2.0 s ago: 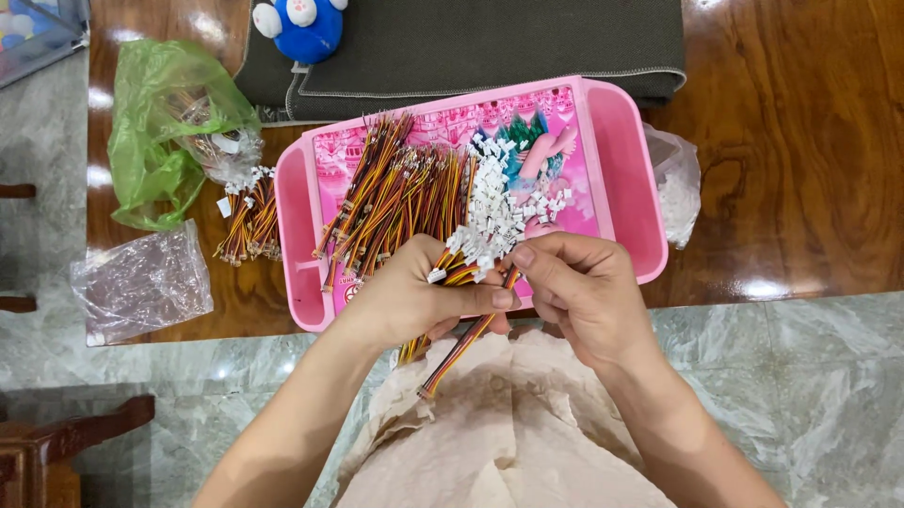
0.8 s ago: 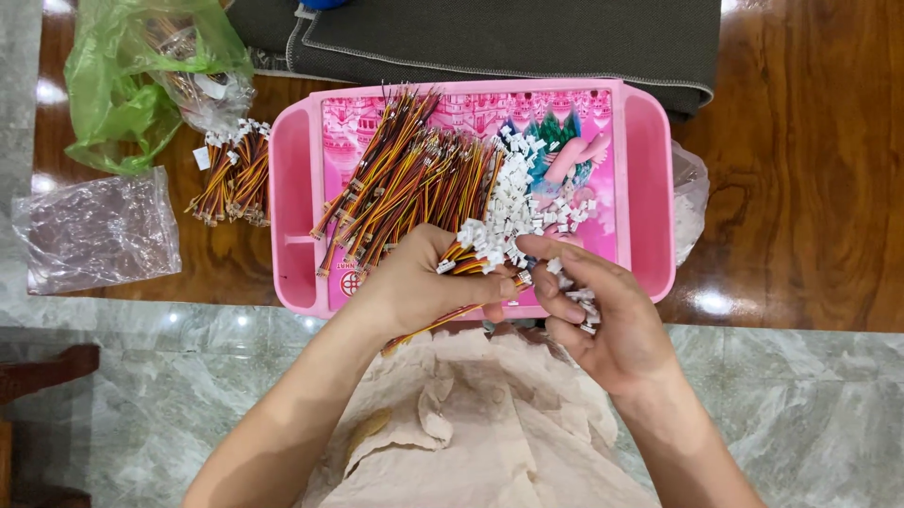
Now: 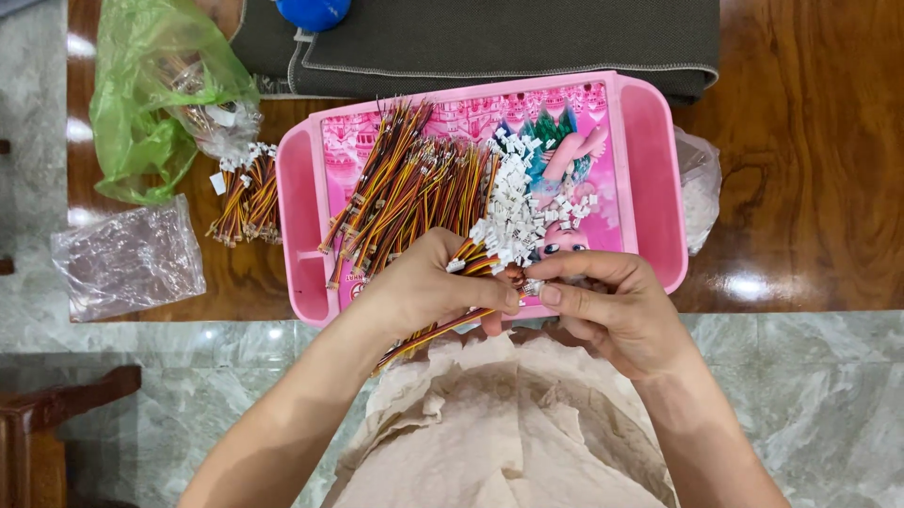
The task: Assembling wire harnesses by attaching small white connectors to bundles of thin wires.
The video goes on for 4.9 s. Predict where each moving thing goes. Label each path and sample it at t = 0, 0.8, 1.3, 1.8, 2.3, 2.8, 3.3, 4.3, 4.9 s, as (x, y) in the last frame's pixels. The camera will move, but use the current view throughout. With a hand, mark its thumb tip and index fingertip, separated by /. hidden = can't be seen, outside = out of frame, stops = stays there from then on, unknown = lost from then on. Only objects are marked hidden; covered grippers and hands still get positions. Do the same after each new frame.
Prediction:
bundle of wires with white connectors: (476, 257) (485, 257) (481, 265) (475, 277) (471, 279) (392, 256) (416, 271) (425, 239) (458, 257)
handful of small white connectors: hidden (592, 285) (569, 292) hidden hidden hidden hidden hidden (537, 284)
red, yellow and black wire set: (449, 326) (450, 318) (464, 315) hidden hidden hidden hidden hidden hidden
red, yellow and black wire set: hidden hidden hidden hidden hidden hidden hidden (479, 229) (466, 320)
left hand: (520, 311)/(515, 303) (515, 307)/(507, 307) (495, 297)/(495, 306) (488, 297)/(488, 295) (481, 304)/(484, 291) (420, 282)/(408, 257) (433, 282)/(419, 271) (480, 234)/(477, 237) (516, 277)/(512, 273)
right hand: (546, 297)/(538, 273) (542, 293)/(538, 275) (527, 294)/(525, 277) (512, 288)/(508, 273) (503, 296)/(502, 284) (529, 251)/(517, 257) (438, 287)/(437, 288) (487, 304)/(486, 306) (541, 243)/(536, 248)

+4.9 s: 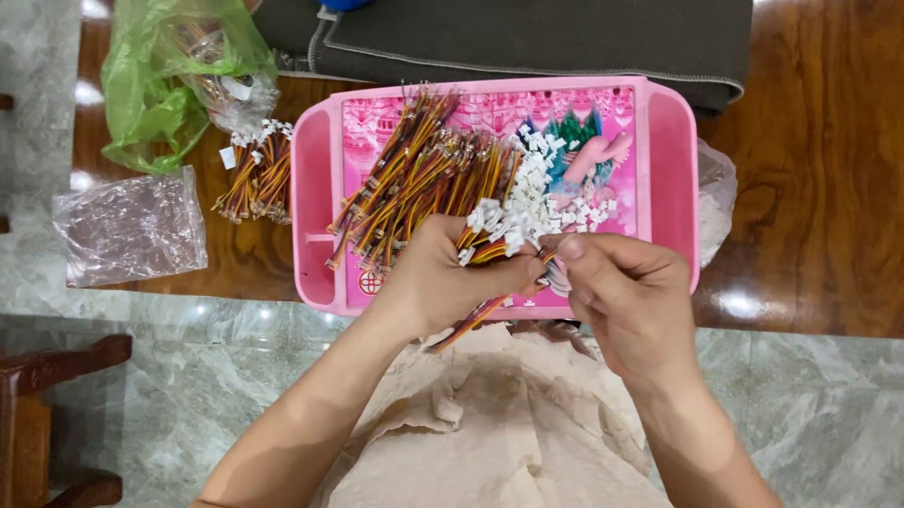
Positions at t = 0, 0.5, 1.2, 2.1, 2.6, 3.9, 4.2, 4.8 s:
bundle of wires with white connectors: (480, 246) (474, 240) (484, 257) (491, 276) (504, 281) (516, 281) (504, 267) (501, 270)
handful of small white connectors: (558, 279) (580, 287) (597, 309) hidden hidden (602, 300) (595, 300) (586, 299)
red, yellow and black wire set: (483, 310) (515, 245) (536, 283) (532, 301) (532, 314) hidden hidden hidden
left hand: (538, 271)/(534, 267) (527, 264)/(523, 271) (530, 292)/(519, 294) (522, 323)/(504, 326) (521, 332)/(508, 326) (539, 314)/(524, 286) (516, 296)/(507, 299) (515, 295)/(510, 294)
right hand: (566, 239)/(560, 243) (574, 235)/(539, 219) (570, 266)/(549, 255) (553, 300)/(543, 286) (557, 308)/(547, 293) (550, 294)/(553, 285) (542, 293)/(544, 279) (535, 292)/(536, 277)

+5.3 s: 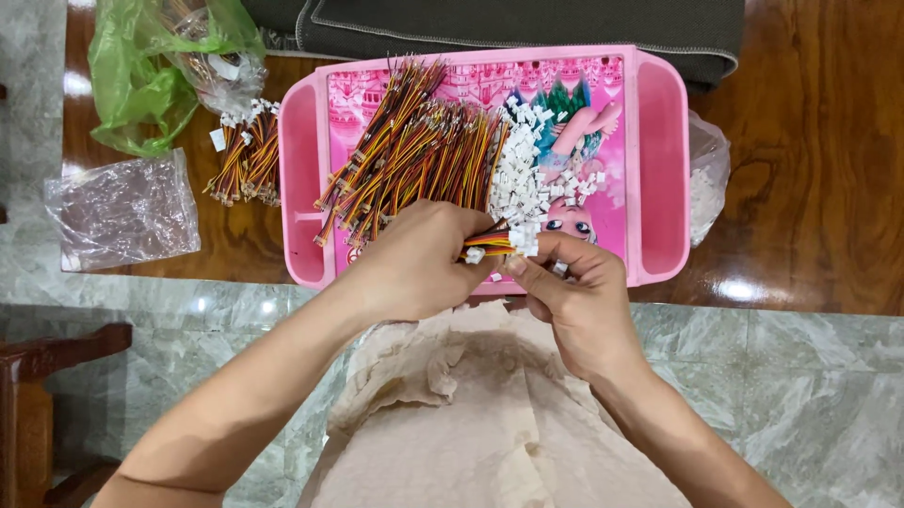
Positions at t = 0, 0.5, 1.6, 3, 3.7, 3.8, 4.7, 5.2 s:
bundle of wires with white connectors: (490, 244) (497, 244) (370, 177) (459, 218) (443, 218) (444, 216) (438, 223) (439, 236)
handful of small white connectors: (559, 268) (556, 263) hidden (535, 241) (555, 260) (557, 262) (553, 266) (551, 268)
red, yellow and black wire set: hidden hidden hidden (458, 284) (441, 284) (436, 284) stops
left hand: (495, 265)/(498, 237) (484, 262)/(495, 242) (392, 203)/(374, 190) (511, 250)/(495, 250) (511, 238)/(493, 256) (513, 236)/(494, 256) (499, 243)/(488, 260) (487, 267)/(478, 270)
right hand: (509, 261)/(510, 251) (509, 259)/(509, 245) (483, 242)/(469, 246) (543, 199)/(524, 209) (527, 211)/(508, 232) (555, 217)/(514, 195) (514, 233)/(499, 229) (543, 223)/(526, 226)

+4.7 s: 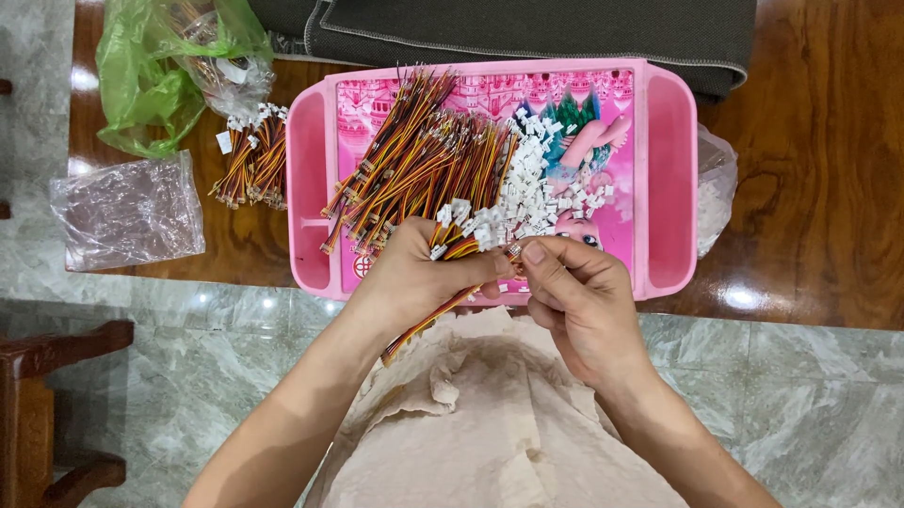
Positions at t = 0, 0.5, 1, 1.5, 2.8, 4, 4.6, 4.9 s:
bundle of wires with white connectors: (455, 241) (455, 252) (461, 259) (470, 265) (495, 252) (380, 193) (443, 218) (437, 233)
handful of small white connectors: (568, 284) (565, 285) (575, 298) (585, 311) hidden hidden hidden hidden
left hand: (516, 262)/(505, 279) (502, 284)/(494, 287) (515, 302)/(505, 308) (515, 310)/(507, 310) (501, 296)/(493, 294) (410, 205)/(426, 217) (461, 245)/(450, 246) (490, 251)/(480, 248)
right hand: (530, 251)/(514, 246) (559, 240)/(541, 242) (542, 277)/(525, 263) (545, 281)/(532, 269) (540, 291)/(535, 274) (559, 232)/(549, 228) (479, 249)/(469, 252) (486, 268)/(483, 269)

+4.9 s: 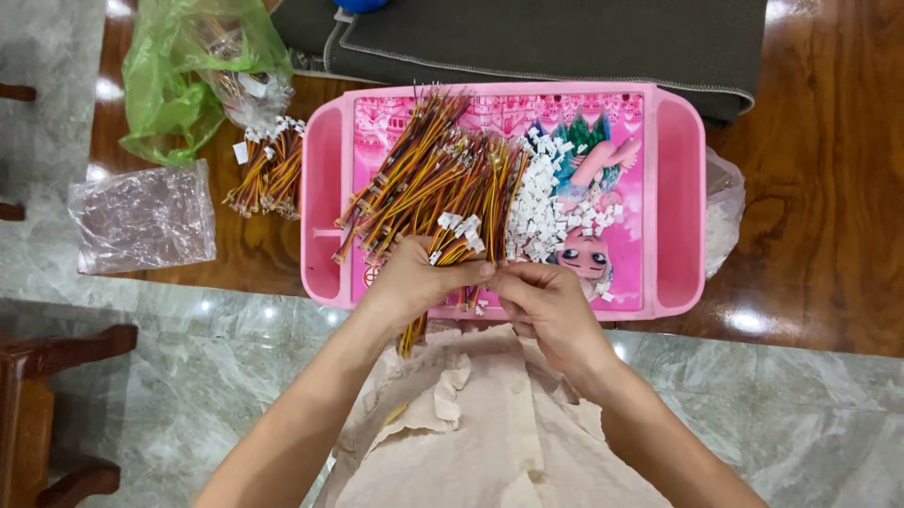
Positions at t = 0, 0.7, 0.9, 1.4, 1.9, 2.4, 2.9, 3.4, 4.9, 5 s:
bundle of wires with white connectors: (446, 248) (470, 220) (496, 232) (482, 227) (482, 229) (480, 245) (484, 249) (494, 257) (489, 264) (461, 231)
handful of small white connectors: hidden hidden (552, 267) (541, 257) (573, 286) hidden hidden hidden hidden (560, 288)
red, yellow and black wire set: (493, 233) (506, 242) (488, 301) (475, 295) (474, 290) (472, 301) (473, 306) (470, 312) hidden hidden
left hand: (498, 268)/(488, 264) (525, 208)/(514, 220) (554, 257)/(543, 252) (544, 250)/(532, 251) (536, 250)/(531, 256) (529, 276)/(524, 277) (531, 286)/(530, 283) (515, 303)/(507, 304) (507, 289)/(513, 267) (476, 254)/(490, 234)
right hand: (493, 284)/(490, 285) (506, 338)/(494, 326) (563, 237)/(553, 249) (558, 221)/(545, 241) (571, 249)/(533, 226) (554, 260)/(542, 242) (542, 274)/(528, 251) (551, 291)/(540, 265) (525, 280)/(524, 268) (570, 247)/(559, 240)

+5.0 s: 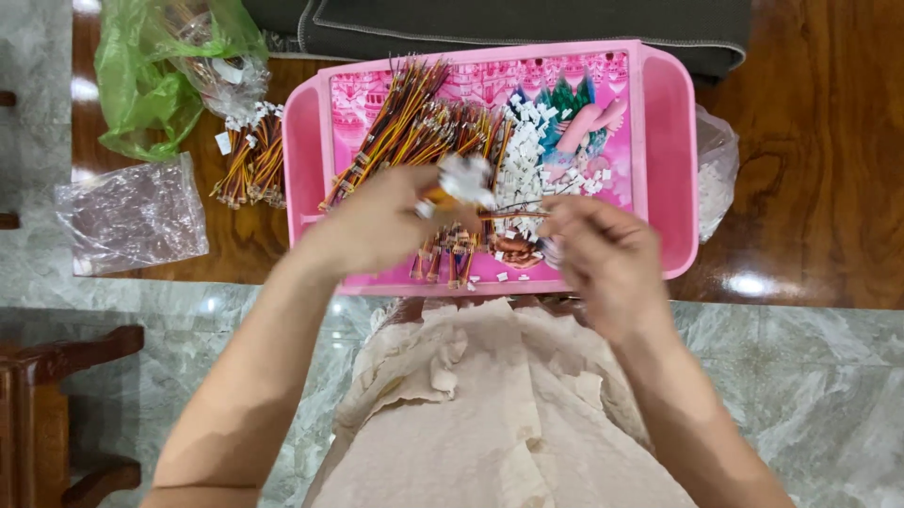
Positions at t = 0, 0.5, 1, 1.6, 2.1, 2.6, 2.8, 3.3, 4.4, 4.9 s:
bundle of wires with white connectors: (445, 198) (495, 198) (470, 191) (478, 205) (468, 210) (463, 211) (472, 224) (467, 207) (491, 209) (505, 207)
handful of small white connectors: (551, 251) hidden hidden (543, 241) (570, 260) (544, 266) (552, 235) hidden (576, 240) (580, 237)
red, yellow and black wire set: (511, 214) (550, 183) (527, 172) (464, 281) (454, 278) (443, 279) (457, 290) (443, 274) (441, 266) hidden
left hand: (461, 219)/(476, 200) (510, 231)/(495, 212) (512, 215)/(503, 213) (528, 243)/(529, 229) (516, 236)/(506, 249) (513, 234)/(505, 242) (522, 254)/(511, 261) (522, 254)/(496, 254) (505, 261)/(500, 259) (508, 239)/(503, 243)
right hand: (558, 207)/(548, 202) (539, 242)/(529, 244) (502, 269)/(492, 268) (551, 207)/(540, 211) (556, 237)/(534, 200) (540, 237)/(525, 208) (552, 216)/(528, 195) (546, 231)/(526, 214) (540, 256)/(535, 236) (529, 247)/(534, 231)

